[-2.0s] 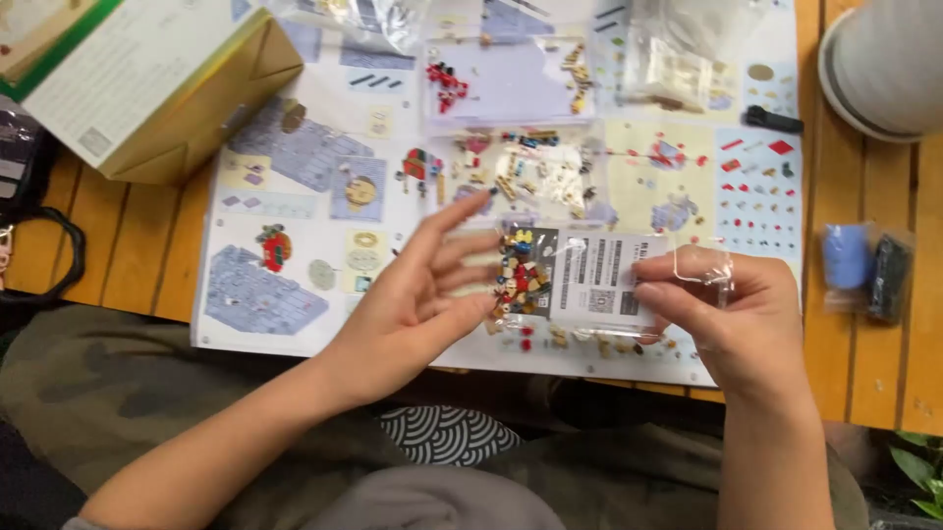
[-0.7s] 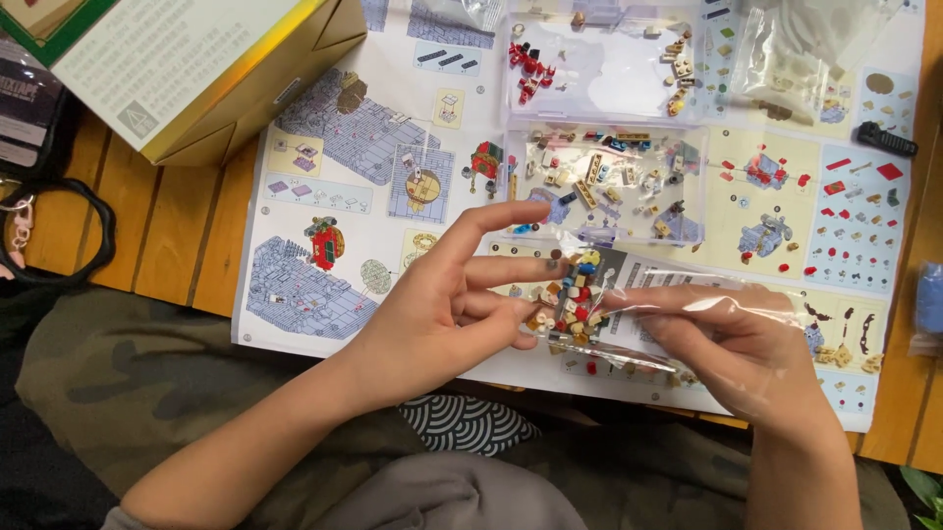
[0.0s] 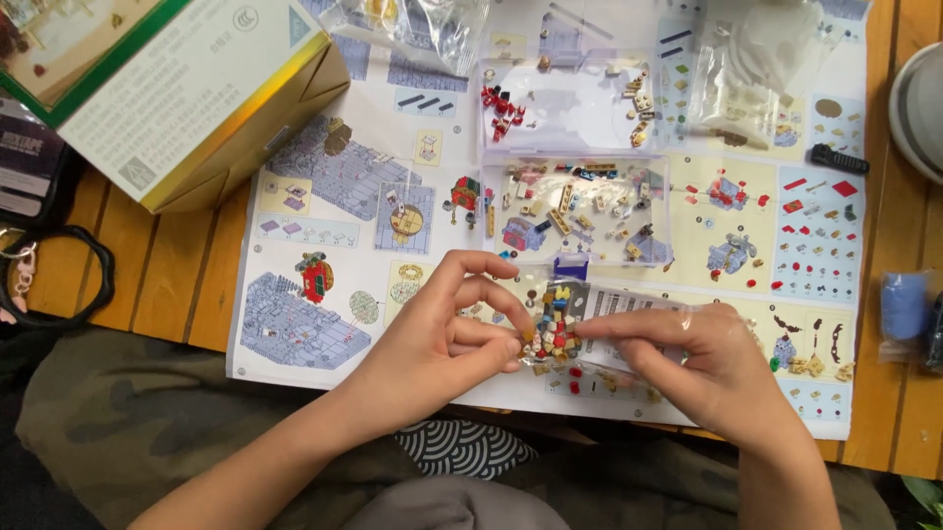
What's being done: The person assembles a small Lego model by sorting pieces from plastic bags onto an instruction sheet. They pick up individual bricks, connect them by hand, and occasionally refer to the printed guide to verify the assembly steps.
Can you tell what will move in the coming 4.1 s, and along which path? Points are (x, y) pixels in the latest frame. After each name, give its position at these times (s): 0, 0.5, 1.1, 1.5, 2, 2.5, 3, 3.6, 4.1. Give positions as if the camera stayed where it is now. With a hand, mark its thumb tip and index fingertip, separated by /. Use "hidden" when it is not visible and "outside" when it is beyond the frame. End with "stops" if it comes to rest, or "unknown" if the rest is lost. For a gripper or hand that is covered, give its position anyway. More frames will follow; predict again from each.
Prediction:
clear bag of colorful bricks with printed card: (611, 327) (595, 341) (575, 330) (566, 317) (560, 333) (714, 268) (760, 99) (785, 91) (785, 91)
left hand: (515, 341)/(516, 283) (520, 347)/(514, 275) (515, 345)/(514, 278) (530, 352)/(510, 300) (547, 385)/(559, 332) (536, 376)/(532, 281) (477, 280)/(480, 237) (480, 273)/(498, 238) (480, 246)/(506, 233)
right hand: (621, 337)/(580, 333) (591, 360)/(546, 339) (681, 352)/(644, 341) (651, 322)/(638, 301) (663, 314)/(848, 302) (813, 263)/(806, 266) (700, 130)/(718, 90) (570, 177)/(580, 168) (584, 195)/(606, 174)

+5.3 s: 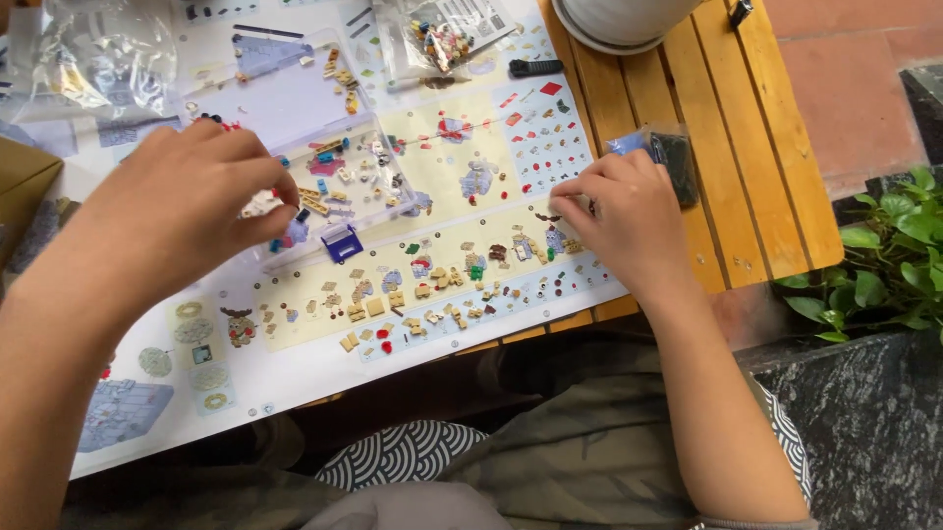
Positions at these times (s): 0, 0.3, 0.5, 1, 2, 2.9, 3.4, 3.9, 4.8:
clear plastic hinged box with purple latch: (295, 144) (295, 144) (295, 144) (295, 144) (295, 144) (295, 144) (250, 120) stops
left hand: (288, 214)/(281, 210) (457, 214)/(448, 201) (536, 183)/(537, 177) (547, 184)/(548, 177) (311, 323)/(314, 310) (276, 235)/(271, 232) (238, 223)/(236, 214) (260, 318)/(241, 288) (354, 381)/(335, 350)
right hand: (554, 203)/(558, 200) (549, 203)/(561, 192) (568, 192)/(576, 186) (594, 198)/(591, 189) (562, 183)/(557, 175) (557, 180)/(557, 151) (579, 174)/(576, 160) (638, 196)/(624, 177) (590, 218)/(584, 210)

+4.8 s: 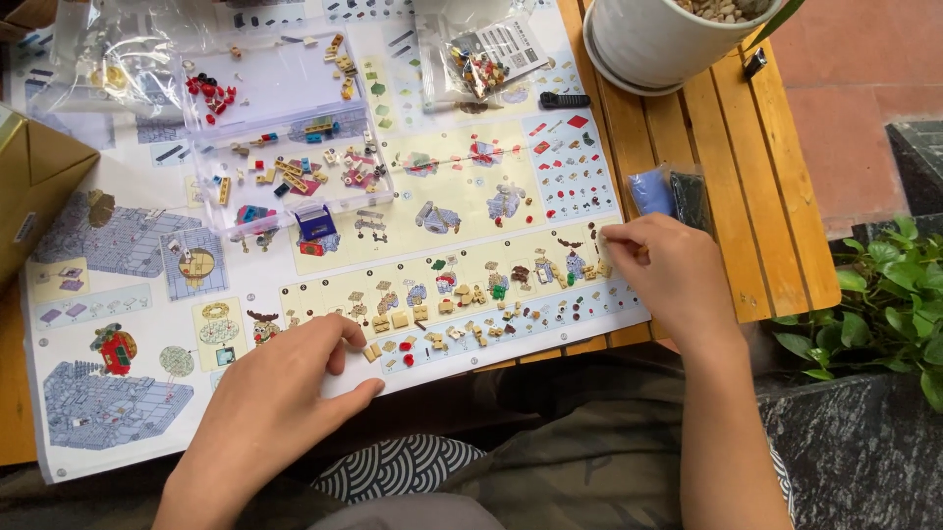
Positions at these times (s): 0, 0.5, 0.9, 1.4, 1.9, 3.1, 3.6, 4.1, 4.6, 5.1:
bunch of loose, mostly tan bricks: (449, 314) (449, 314) (449, 314) (449, 314) (449, 314) (465, 311) (474, 308) (475, 306) (482, 293) (460, 263)
left hand: (371, 390)/(353, 358) (373, 388)/(358, 355) (377, 385)/(360, 356) (372, 378)/(365, 346) (374, 359)/(370, 332) (422, 280)/(429, 270) (407, 382)/(403, 348) (447, 313)/(449, 288) (403, 324)/(425, 301) (400, 326)/(419, 293)
right hand: (608, 246)/(602, 239) (610, 222)/(603, 198) (544, 209)/(532, 196) (593, 202)/(583, 177) (494, 211)/(489, 186) (506, 241)/(495, 213) (580, 332)/(586, 324) (503, 301)/(506, 280) (512, 391)/(505, 389) (474, 283)/(459, 287)

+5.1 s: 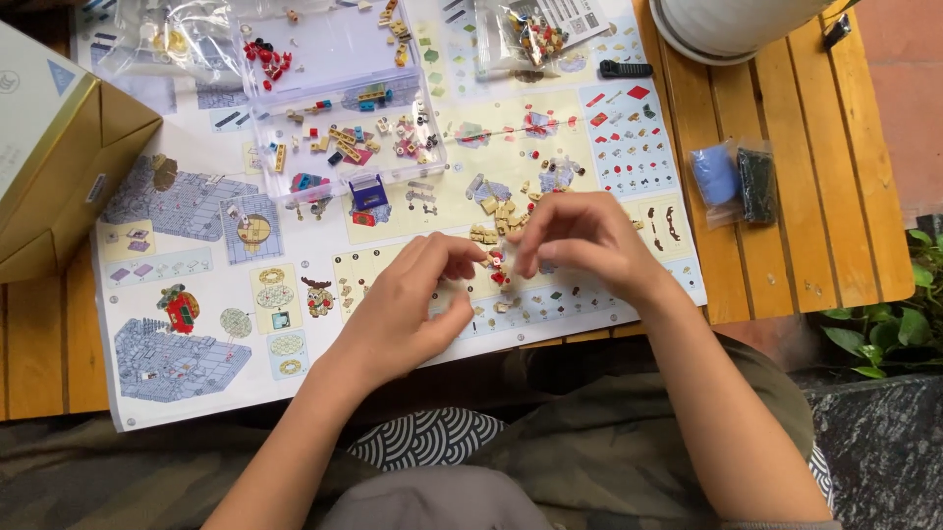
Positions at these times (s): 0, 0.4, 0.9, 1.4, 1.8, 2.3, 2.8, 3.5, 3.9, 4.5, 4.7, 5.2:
bunch of loose, mostly tan bricks: (513, 236) (523, 222) (507, 219) (520, 215) (517, 206) (523, 200) (510, 208) (500, 184) (494, 170) (492, 166) (497, 164) (498, 161)
left hand: (458, 294)/(479, 263) (483, 306)/(465, 257) (493, 238)/(490, 211) (524, 323)/(487, 199) (524, 302)/(487, 192) (550, 222)/(519, 153) (482, 270)/(462, 272) (459, 246)/(455, 234) (393, 271)/(389, 260) (396, 330)/(408, 287) (395, 328)/(401, 291) (340, 310)/(358, 249)
right hand: (538, 253)/(520, 258) (613, 207)/(624, 170) (505, 155)/(533, 106) (527, 310)/(563, 181) (504, 206)/(526, 125) (614, 201)/(591, 204) (521, 259)/(517, 300) (524, 139)/(528, 99) (461, 180)/(487, 89) (456, 170)/(486, 98) (470, 159)/(486, 102) (464, 168)/(479, 115)

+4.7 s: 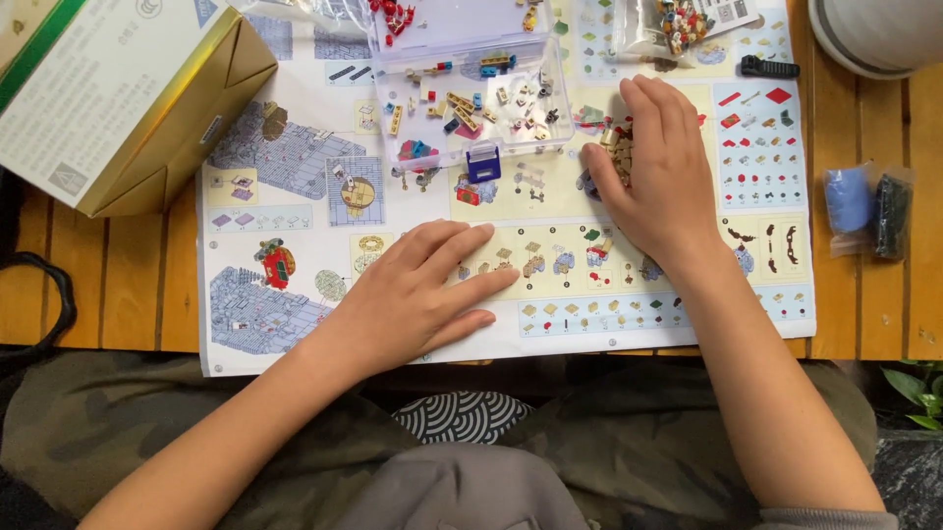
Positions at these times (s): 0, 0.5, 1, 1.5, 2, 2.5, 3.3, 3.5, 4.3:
bunch of loose, mostly tan bricks: (617, 155) (620, 151) (621, 145) (631, 141) (605, 159) stops
left hand: (494, 313)/(506, 276) (444, 287)/(475, 227) (384, 245)/(424, 230) (395, 231)/(426, 231) (405, 226)/(432, 225) (444, 214)/(457, 211) (464, 205)/(473, 206) (461, 205)/(471, 206) (467, 201)/(488, 187)
right hand: (591, 145)/(623, 85) (583, 154)/(612, 99) (595, 140)/(611, 99) (610, 127)/(615, 93) (647, 119)/(647, 73) (641, 126)/(625, 81) (646, 156)/(632, 141) (643, 157)/(628, 138) (606, 182)/(603, 179)

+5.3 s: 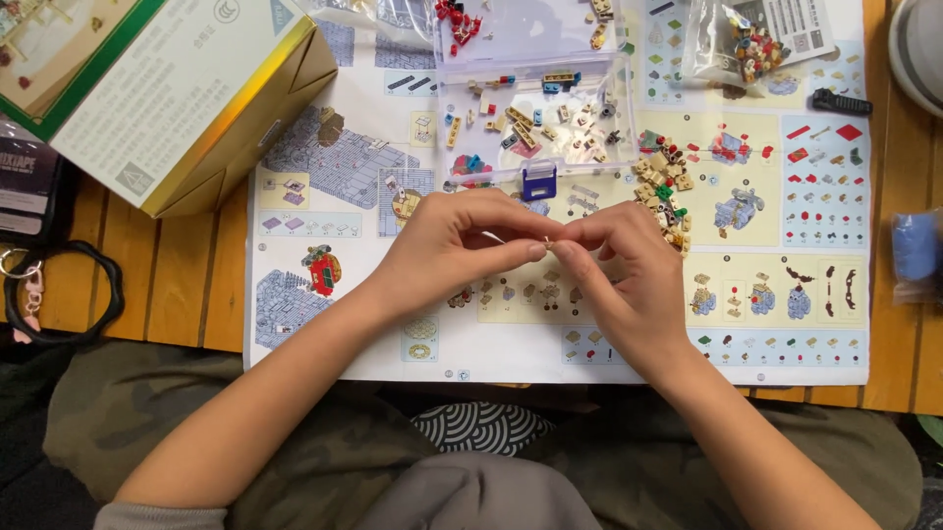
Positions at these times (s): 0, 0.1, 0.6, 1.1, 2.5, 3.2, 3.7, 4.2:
tiny tan brick: (548, 244) (544, 245) (526, 220) (526, 218) (513, 208) (512, 214) (510, 219) (508, 221)
left hand: (544, 250)/(560, 221) (539, 247)/(555, 214) (517, 224)/(534, 212) (516, 223)/(523, 209) (499, 209)/(519, 195) (504, 223)/(518, 201) (502, 227)/(517, 206) (500, 231)/(516, 211)
right hand: (562, 240)/(558, 234) (564, 237)/(564, 229) (723, 198)/(715, 183) (697, 184)/(685, 161) (731, 190)/(734, 208) (717, 207)/(724, 177) unknown

